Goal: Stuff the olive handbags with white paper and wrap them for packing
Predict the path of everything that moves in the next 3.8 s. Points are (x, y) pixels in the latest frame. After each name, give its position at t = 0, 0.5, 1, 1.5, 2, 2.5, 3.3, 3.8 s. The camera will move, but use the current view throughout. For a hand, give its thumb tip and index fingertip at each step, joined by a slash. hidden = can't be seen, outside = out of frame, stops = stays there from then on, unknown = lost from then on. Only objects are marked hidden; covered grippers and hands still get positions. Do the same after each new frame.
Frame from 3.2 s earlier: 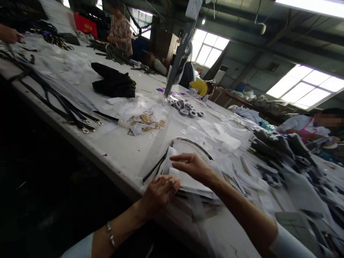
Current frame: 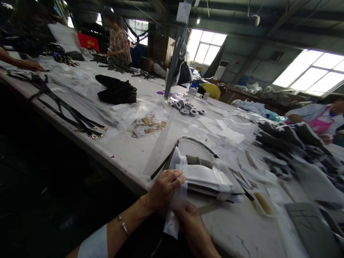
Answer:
translucent wrapping strip: (177, 201) (180, 200) (181, 178) (183, 168) (178, 188) (177, 188) (183, 179) (183, 172)
left hand: (178, 184)/(186, 179) (177, 186)/(186, 181) (173, 189)/(184, 178) (176, 182)/(183, 177) (177, 182)/(184, 182) (178, 182)/(184, 183) (178, 185)/(185, 184) (179, 187)/(183, 181)
right hand: (173, 204)/(171, 206) (179, 227)/(187, 240) (185, 185)/(182, 182) (181, 179)/(179, 178) (183, 216)/(178, 206) (181, 206)/(178, 211) (189, 200)/(185, 183) (184, 195)/(179, 188)

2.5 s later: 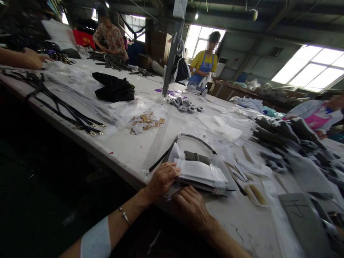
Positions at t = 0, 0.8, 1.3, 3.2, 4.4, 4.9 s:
translucent wrapping strip: (175, 181) (180, 172) (180, 165) (181, 164) (181, 164) hidden
left hand: (175, 175)/(181, 176) (175, 177)/(182, 177) (176, 179)/(181, 174) (183, 183)/(187, 173) (184, 181)/(188, 174) (182, 180)/(186, 173)
right hand: (178, 197)/(175, 202) (185, 192)/(182, 176) (180, 186)/(176, 180) unknown

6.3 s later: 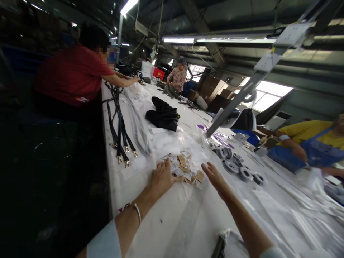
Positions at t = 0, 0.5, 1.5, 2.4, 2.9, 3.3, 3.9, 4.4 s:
pile of brown and white hang tags: (185, 171) (182, 176) (196, 203) (200, 212) (203, 218) (203, 212) (198, 203) (202, 208)
left hand: (173, 178)/(168, 160) (173, 182)/(169, 161) (179, 201)/(176, 191) (174, 173)/(175, 167) outside/(209, 224) (199, 227)/(204, 220) (190, 199)/(194, 201) (192, 197)/(186, 197)
right hand: (202, 164)/(207, 163) (171, 168)/(174, 152) (186, 211)/(191, 176) (222, 174)/(222, 169) (196, 186)/(200, 171) (200, 190)/(200, 186) (199, 210)/(200, 187) (221, 177)/(217, 174)

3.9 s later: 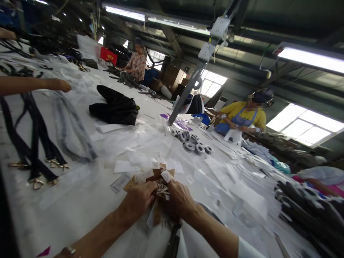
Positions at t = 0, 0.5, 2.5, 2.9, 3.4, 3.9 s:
pile of brown and white hang tags: (160, 192) (163, 195) (225, 160) hidden hidden hidden
brown hang tag with white label and string: (127, 183) (127, 183) (127, 183) (127, 183) (132, 190) (120, 186)
left hand: (151, 193)/(155, 192) (152, 190)/(145, 193) (148, 169)/(142, 167) (128, 159)/(124, 156) (132, 181)/(133, 180) (120, 169)/(121, 171)
right hand: (161, 199)/(161, 177) (179, 160)/(178, 158) (195, 167)/(193, 156) (190, 166)/(182, 161) unknown

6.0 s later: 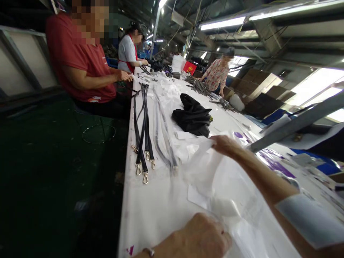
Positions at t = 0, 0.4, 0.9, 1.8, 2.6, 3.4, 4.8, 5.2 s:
bunch of translucent white wrapping sheets: (218, 172) (201, 169) (195, 139) (195, 153) stops
right hand: (211, 147)/(208, 140) (202, 159)/(196, 151) (211, 141)/(206, 129) unknown

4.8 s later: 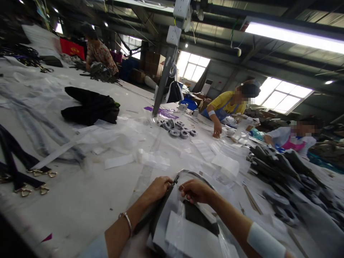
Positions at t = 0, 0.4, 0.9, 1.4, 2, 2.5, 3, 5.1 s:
brown hang tag with white label and string: (196, 203) (178, 186) (181, 185) (170, 181) (165, 191) (166, 183) (157, 170) hidden
left hand: (169, 186)/(175, 186) (172, 183)/(175, 181) (170, 182)/(168, 185) (168, 173)/(166, 176) (165, 177)/(166, 178) (167, 173)/(165, 169) (160, 164)/(159, 170) (171, 185)/(174, 178)
right hand: (183, 191)/(182, 190) (175, 189)/(174, 187) (185, 188)/(181, 190) (171, 175)/(173, 180) (165, 186)/(165, 191) (166, 180)/(169, 183) unknown

